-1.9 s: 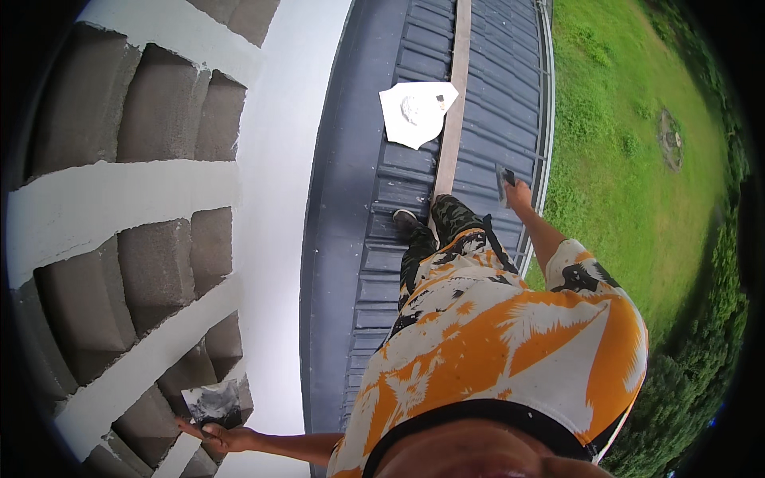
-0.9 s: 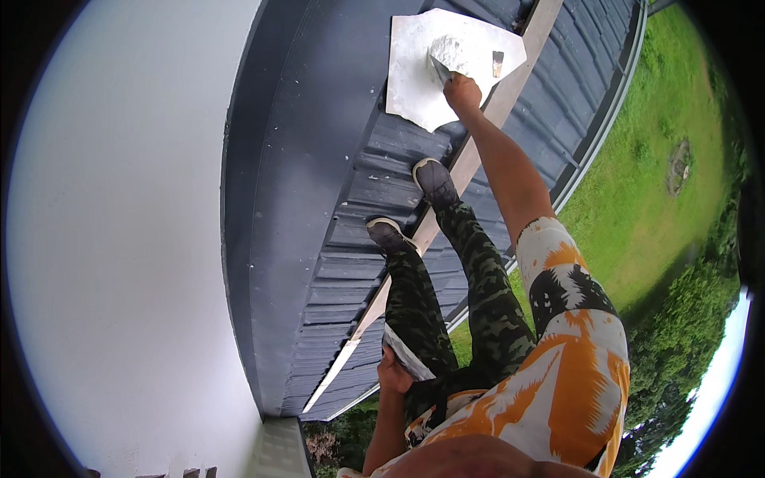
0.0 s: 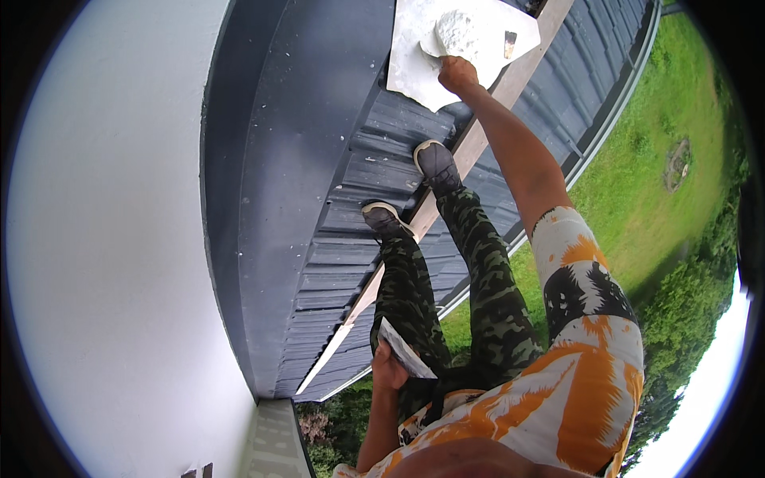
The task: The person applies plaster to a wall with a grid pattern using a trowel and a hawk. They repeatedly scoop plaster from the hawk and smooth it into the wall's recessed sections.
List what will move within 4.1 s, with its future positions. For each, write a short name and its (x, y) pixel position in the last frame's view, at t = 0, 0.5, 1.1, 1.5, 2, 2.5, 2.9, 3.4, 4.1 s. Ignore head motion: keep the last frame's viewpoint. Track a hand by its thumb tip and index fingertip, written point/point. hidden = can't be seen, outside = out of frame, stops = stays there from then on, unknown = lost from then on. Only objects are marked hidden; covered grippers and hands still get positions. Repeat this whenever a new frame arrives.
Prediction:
flat metal plastering blade: (405, 350) (355, 288) hidden hidden hidden outside outside outside outside
flat metal plastering blade: (434, 45) (550, 140) hidden hidden outside hidden outside outside outside
left hand: (376, 340)/(391, 334) (314, 306)/(323, 270) unknown
right hand: (446, 69)/(443, 62) (584, 157)/(565, 118) unknown

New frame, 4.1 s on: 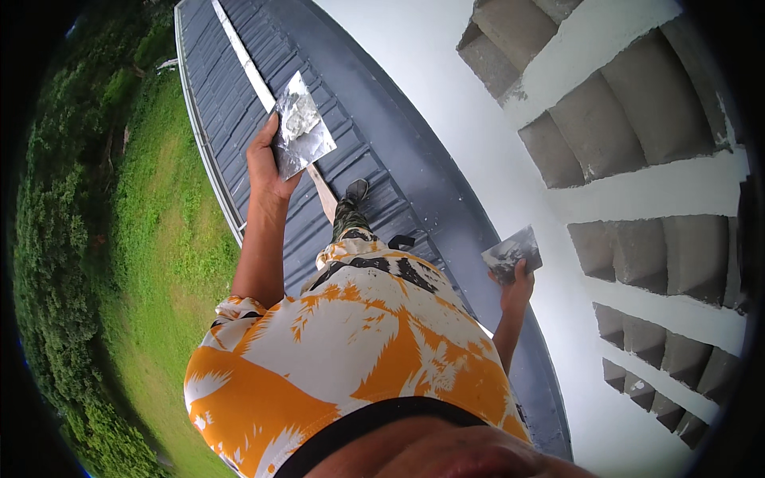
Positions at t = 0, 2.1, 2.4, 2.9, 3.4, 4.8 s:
flat metal plastering blade: (300, 125) (348, 7) (371, 10) (404, 9) outside hidden
flat metal plastering blade: (512, 255) (478, 49) (456, 59) (409, 33) (524, 113) (503, 120)
left hand: (272, 116)/(292, 105) outside outside outside unknown
right hand: (523, 257)/(518, 249) (473, 52)/(488, 49) (454, 64)/(463, 61) (417, 56)/(404, 27) (507, 106)/(522, 106) (492, 107)/(504, 120)

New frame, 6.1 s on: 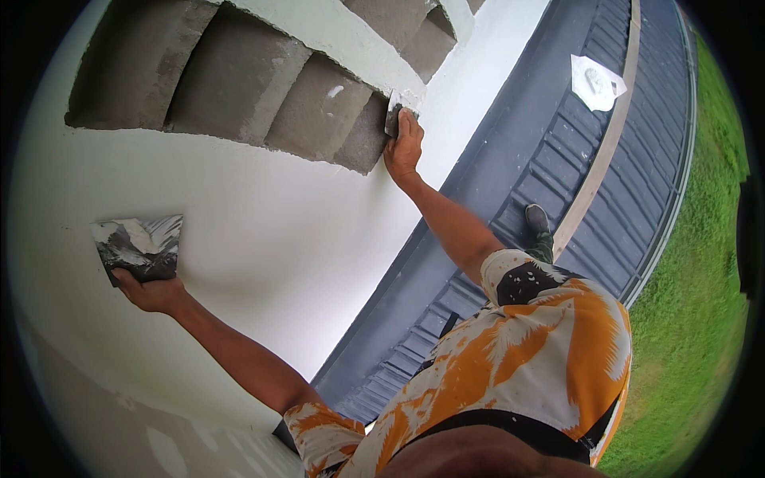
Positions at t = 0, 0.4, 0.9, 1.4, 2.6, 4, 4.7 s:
flat metal plastering blade: (394, 115) (408, 99) (375, 108) (381, 78) (351, 20) (393, 84) (353, 51)
left hand: (113, 269)/(107, 250) (114, 273)/(107, 256) (114, 270)/(109, 252) (116, 272)/(112, 253) (116, 269)/(117, 250) (110, 281)/(109, 266) (111, 279)/(111, 263)
right hand: (404, 136)/(406, 108) (399, 117)/(404, 106) (389, 131)/(388, 101) (387, 85)/(386, 72) (370, 36)/(340, 19) (413, 94)/(389, 96) (380, 54)/(346, 57)

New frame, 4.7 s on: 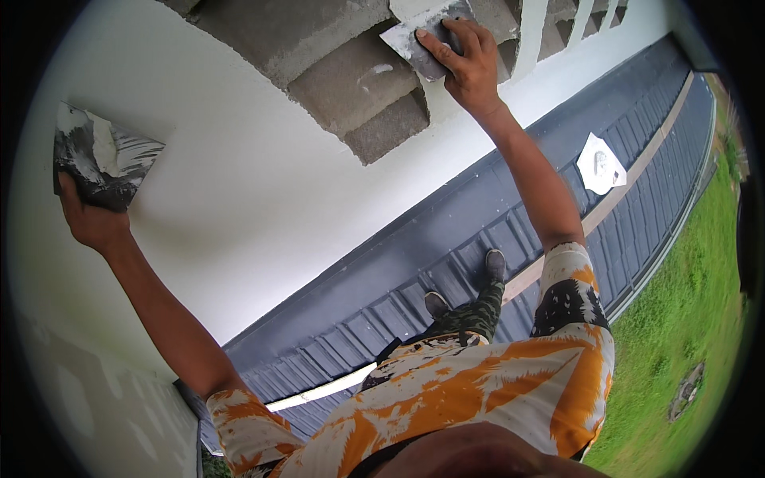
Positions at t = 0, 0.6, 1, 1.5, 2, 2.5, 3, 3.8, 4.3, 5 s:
flat metal plastering blade: (428, 38) (459, 126) (435, 11) (449, 126) (441, 127) (427, 123) (427, 142) (437, 169) (428, 178) (442, 145)
right hand: (450, 55)/(420, 40) (463, 138)/(457, 118) outside (455, 137)/(440, 125) (436, 146)/(447, 119) (426, 145)/(441, 120) (431, 154)/(440, 130) (448, 166)/(450, 133) (445, 171)/(445, 150) (437, 153)/(444, 129)

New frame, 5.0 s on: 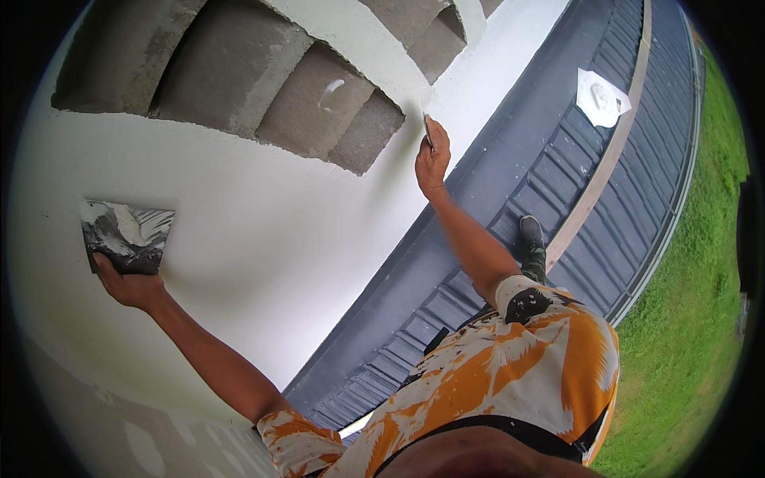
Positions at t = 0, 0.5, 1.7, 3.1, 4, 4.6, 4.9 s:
flat metal plastering blade: (126, 233) (126, 234) (134, 218) (208, 241) (409, 279) (382, 243) (372, 268)
flat metal plastering blade: (428, 130) (435, 114) (367, 30) (436, 61) (435, 79) (446, 198) (441, 140)
right hand: (427, 139)/(423, 114) (430, 128)/(435, 109) (396, 36)/(360, 30) (442, 60)/(436, 63) (444, 81)/(444, 74) (473, 194)/(448, 191) (454, 135)/(447, 136)

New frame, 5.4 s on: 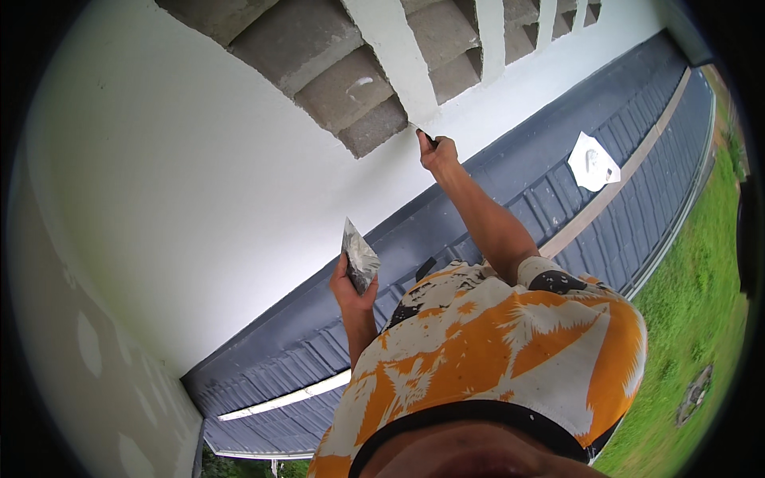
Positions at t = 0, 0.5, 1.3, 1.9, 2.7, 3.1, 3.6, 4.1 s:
flat metal plastering blade: (359, 256) (358, 242) (363, 231) (372, 201) (420, 164) (399, 159) (291, 177) (260, 159)
flat metal plastering blade: (426, 136) (427, 156) (415, 117) (430, 209) (464, 142) (442, 166) (426, 116) (428, 159)
left hand: (341, 253)/(350, 245) (340, 237)/(351, 229) (344, 228)/(353, 220) (343, 199)/(352, 187) (421, 190)/(426, 166) (383, 167)/(397, 150) (257, 200)/(256, 178) (226, 176)/(229, 155)
right hand: (435, 135)/(427, 130) (438, 161)/(431, 157) (430, 115)/(421, 110) (431, 204)/(426, 193) (471, 125)/(454, 123) (473, 177)/(444, 163) (433, 119)/(426, 123) (436, 135)/(426, 140)

